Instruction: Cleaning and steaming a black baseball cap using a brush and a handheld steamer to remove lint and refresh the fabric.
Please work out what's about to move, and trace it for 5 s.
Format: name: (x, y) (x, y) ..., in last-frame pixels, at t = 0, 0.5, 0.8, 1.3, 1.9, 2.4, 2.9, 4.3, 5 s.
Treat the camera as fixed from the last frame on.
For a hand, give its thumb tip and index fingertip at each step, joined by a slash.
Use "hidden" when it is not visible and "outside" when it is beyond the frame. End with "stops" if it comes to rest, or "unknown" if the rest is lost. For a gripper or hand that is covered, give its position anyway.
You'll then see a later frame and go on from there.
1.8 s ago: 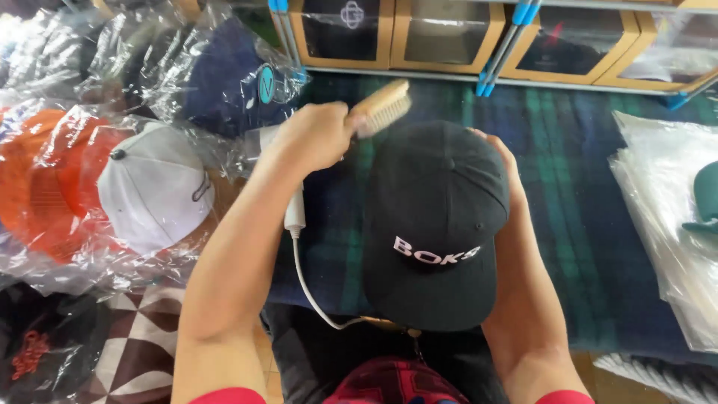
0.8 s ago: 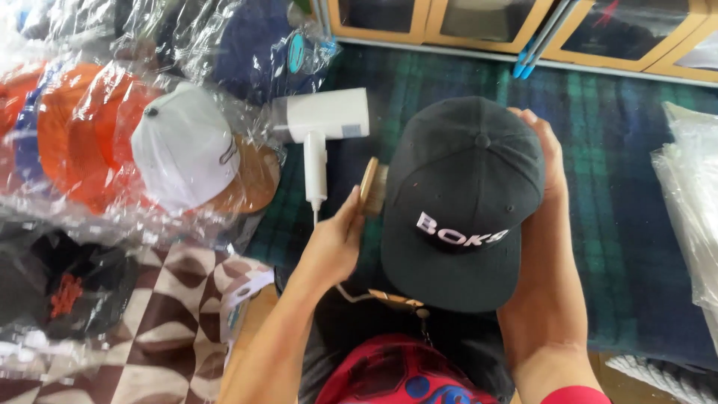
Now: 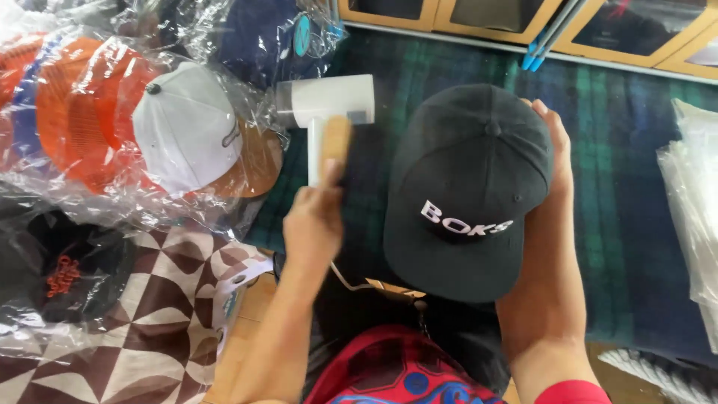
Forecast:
wooden bristle brush: (333, 151) (377, 191) (417, 159) (455, 87) (426, 65) (417, 86) (410, 104) (493, 141) (524, 106)
black BOKS baseball cap: (467, 191) (472, 197) (476, 195) (468, 197) (465, 196) (468, 197) (472, 193) (492, 193) (467, 196)
left hand: (340, 194)/(341, 164) (373, 211)/(370, 184) (384, 203)/(383, 163) (395, 127)/(429, 95) (410, 93)/(419, 68) (467, 85)/(446, 97) (389, 105)/(407, 98) (465, 186)/(469, 191) (432, 112)/(442, 95)
right hand: (510, 121)/(492, 127) (513, 115)/(493, 124) (520, 116)/(499, 124) (538, 108)/(512, 115) (547, 101)/(519, 108) (569, 90)/(536, 98) (570, 87)/(528, 90) (516, 221)/(518, 184) (590, 147)/(574, 119)

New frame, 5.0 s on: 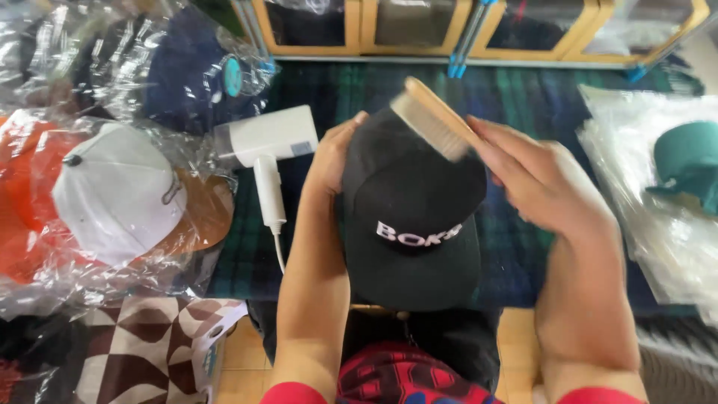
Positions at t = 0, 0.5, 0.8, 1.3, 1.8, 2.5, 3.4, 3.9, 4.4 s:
wooden bristle brush: (438, 122) (484, 144) (473, 180) (498, 279) (452, 289) (534, 244) (472, 163) (491, 184) (477, 133)
right hand: (500, 151)/(483, 127) (512, 173)/(497, 163) (505, 240)/(506, 205) (540, 313)/(531, 289) (498, 313)/(494, 290) (554, 274)/(561, 263) (494, 215)/(502, 199) (500, 220)/(488, 217) (494, 174)/(484, 172)

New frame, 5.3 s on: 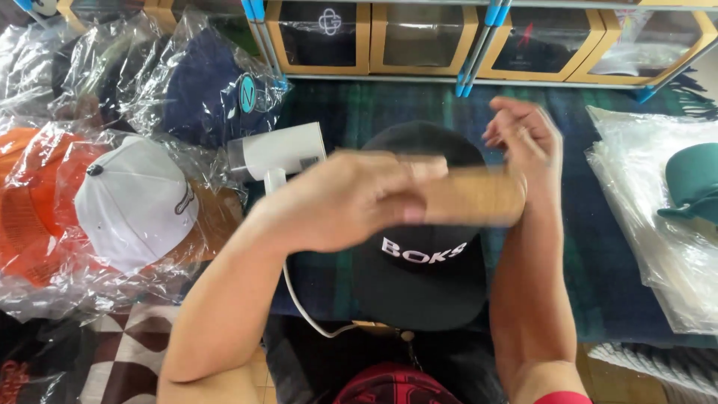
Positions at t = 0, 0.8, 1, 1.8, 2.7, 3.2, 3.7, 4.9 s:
wooden bristle brush: (460, 195) (468, 133) (470, 120) (478, 147) (334, 150) (330, 187) (360, 169) (453, 108)
left hand: (415, 193)/(438, 149) (392, 128)/(367, 131) (447, 136)/(441, 132) (447, 133)/(449, 121) (317, 164)/(309, 153) (322, 211)/(316, 190) (340, 212)/(335, 173) (422, 107)/(422, 111)
right hand: (496, 118)/(491, 108) (457, 151)/(445, 144) (449, 154)/(438, 148) (445, 144)/(434, 143) (446, 149)/(437, 153) (452, 153)/(443, 159) (457, 153)/(447, 161) (478, 134)/(466, 145)

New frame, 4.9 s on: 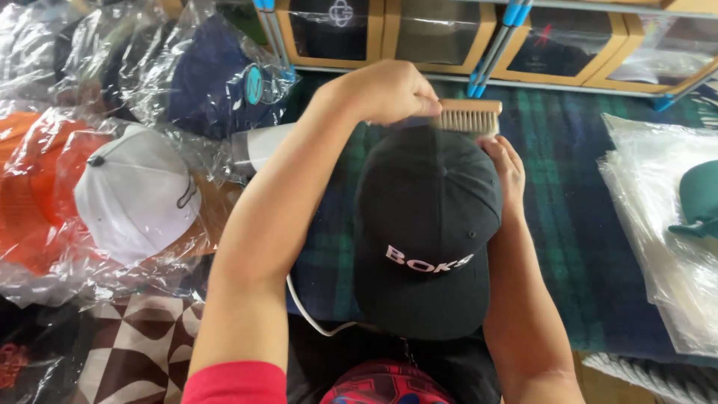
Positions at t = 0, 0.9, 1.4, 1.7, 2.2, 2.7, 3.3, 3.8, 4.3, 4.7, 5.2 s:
wooden bristle brush: (462, 114) (448, 111) (338, 169) (331, 243) (427, 195) (550, 167) (546, 223) (510, 199) stops
black BOKS baseball cap: (426, 230) (425, 231) (425, 222) (425, 226) (419, 225) (419, 225) (419, 225) (424, 227) (428, 214) (423, 206) (423, 206)
white handheld steamer: (264, 148) (264, 148) (264, 148) (264, 148) (264, 148) (264, 148) (264, 148) (264, 148) (264, 148) (277, 149) (288, 68)
left hand: (430, 112)/(429, 115) (403, 123)/(404, 113) (322, 220)/(311, 179) (326, 263)/(316, 234) (431, 274)/(394, 245) (354, 269)/(342, 236) (334, 219)/(330, 199) (345, 187)/(355, 168) (352, 163)/(359, 152) (293, 181)/(269, 180) (299, 142)/(283, 112)
right hand: (485, 141)/(473, 151) (499, 139)/(480, 152) (491, 147)/(469, 142) (486, 144)/(472, 141) (411, 283)/(428, 218) (533, 240)/(558, 203) (546, 242)/(549, 241) (507, 197)/(498, 182) (497, 176)/(485, 164) (523, 94)/(500, 91) (479, 90)/(464, 92)

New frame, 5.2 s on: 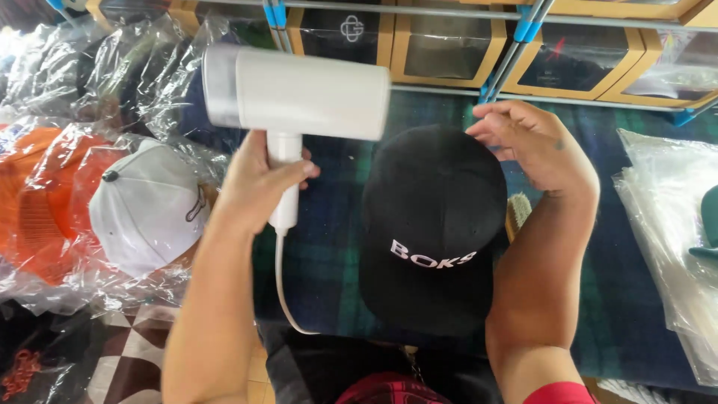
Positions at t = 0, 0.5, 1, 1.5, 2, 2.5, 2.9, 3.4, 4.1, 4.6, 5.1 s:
white handheld steamer: (294, 101) (458, 75) (495, 75) (499, 75) (478, 76) (479, 73) (496, 56) (376, 65) (486, 72) (456, 55) (357, 87)
left hand: (308, 163)/(293, 133) (416, 98)/(421, 49) (432, 70)/(436, 62) (438, 73)/(445, 55) (424, 73)/(429, 49) (421, 82)/(416, 62) (434, 68)/(432, 56) (339, 94)/(328, 88) (418, 72)/(415, 70) (397, 79)/(390, 73) (336, 117)/(321, 117)
right hand: (491, 114)/(476, 114) (502, 155)/(489, 154) (506, 147)/(492, 146) (523, 119)/(512, 112) (545, 110)/(536, 103) (542, 106)/(530, 98) (562, 108)/(548, 97) (477, 164)/(475, 144) (480, 169)/(480, 151) (476, 166)/(475, 144) (474, 164)/(482, 145)

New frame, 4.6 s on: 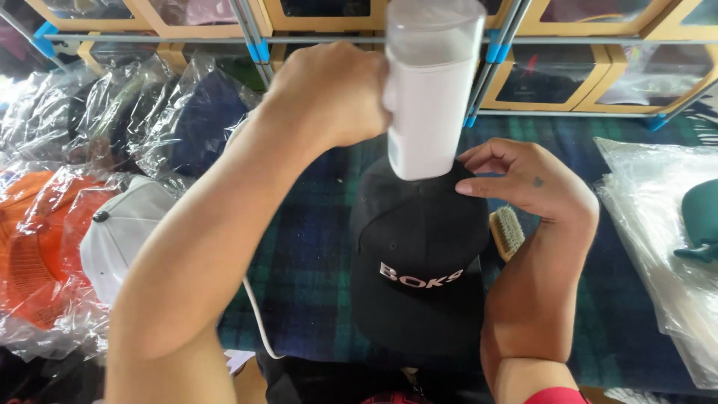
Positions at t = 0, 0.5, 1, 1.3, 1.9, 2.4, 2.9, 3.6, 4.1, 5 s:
white handheld steamer: (430, 90) (343, 117) (296, 156) (372, 105) (408, 104) (278, 210) (294, 221) (291, 213) (284, 200) (386, 89)
left hand: (378, 113)/(371, 107) (323, 147)/(309, 148) (299, 201)/(270, 191) (331, 150)/(325, 138) (347, 145)/(349, 136) (288, 248)/(254, 263) (301, 250)/(293, 258) (303, 245)/(297, 245) (288, 238)/(275, 247) (347, 117)/(328, 121)
right hand: (461, 188)/(460, 166) (458, 187)/(466, 167) (426, 167)/(423, 145) (430, 151)/(411, 150) (443, 163)/(422, 149) (431, 158)/(413, 149) (436, 151)/(412, 148) (432, 154)/(412, 145) (440, 149)/(412, 146) (454, 134)/(428, 113)

